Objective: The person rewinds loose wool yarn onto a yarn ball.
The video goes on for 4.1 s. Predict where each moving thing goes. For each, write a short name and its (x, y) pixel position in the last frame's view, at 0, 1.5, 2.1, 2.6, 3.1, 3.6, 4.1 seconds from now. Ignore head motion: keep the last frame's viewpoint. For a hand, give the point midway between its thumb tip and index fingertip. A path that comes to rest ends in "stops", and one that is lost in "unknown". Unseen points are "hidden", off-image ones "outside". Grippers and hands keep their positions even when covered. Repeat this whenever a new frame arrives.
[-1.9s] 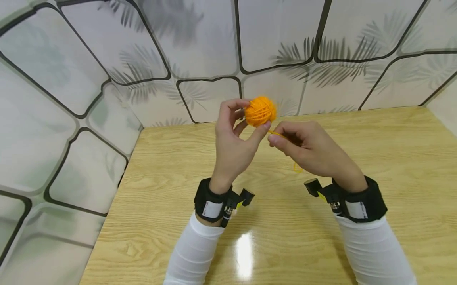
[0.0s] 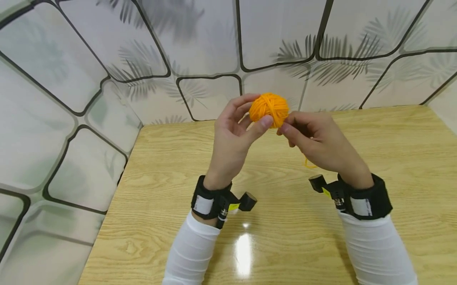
orange yarn ball: (269, 111) (270, 112) (269, 112) (246, 108) (265, 113) (272, 127) (268, 119)
left hand: (265, 110) (265, 122) (260, 119) (237, 112) (262, 118) (275, 128) (267, 117)
right hand: (283, 133) (279, 134) (282, 128) (286, 136) (273, 136) (289, 134) (289, 140)

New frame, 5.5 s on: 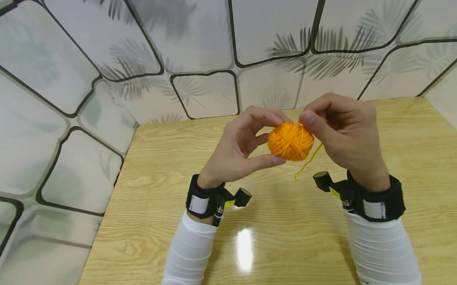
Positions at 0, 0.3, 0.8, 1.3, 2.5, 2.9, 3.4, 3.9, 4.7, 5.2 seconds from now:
orange yarn ball: (291, 142) (284, 125) (269, 114) (295, 136) (289, 128) (282, 124) (262, 138) (257, 136) (256, 142) (261, 151)
left hand: (282, 144) (273, 125) (268, 115) (287, 138) (282, 132) (274, 129) (266, 138) (260, 137) (258, 143) (259, 151)
right hand: (302, 118) (285, 123) (293, 133) (299, 114) (304, 120) (286, 114) (264, 128) (261, 129) (276, 132) (262, 149)

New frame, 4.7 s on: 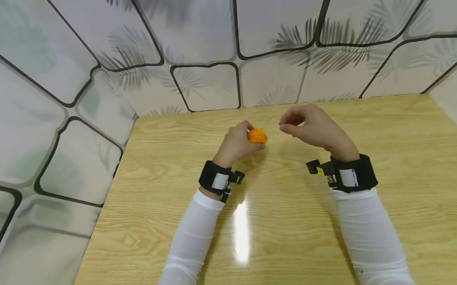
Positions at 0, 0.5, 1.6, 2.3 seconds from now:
orange yarn ball: (257, 137) (262, 146) (259, 143) hidden
right hand: (278, 127) (263, 145) (271, 157) unknown

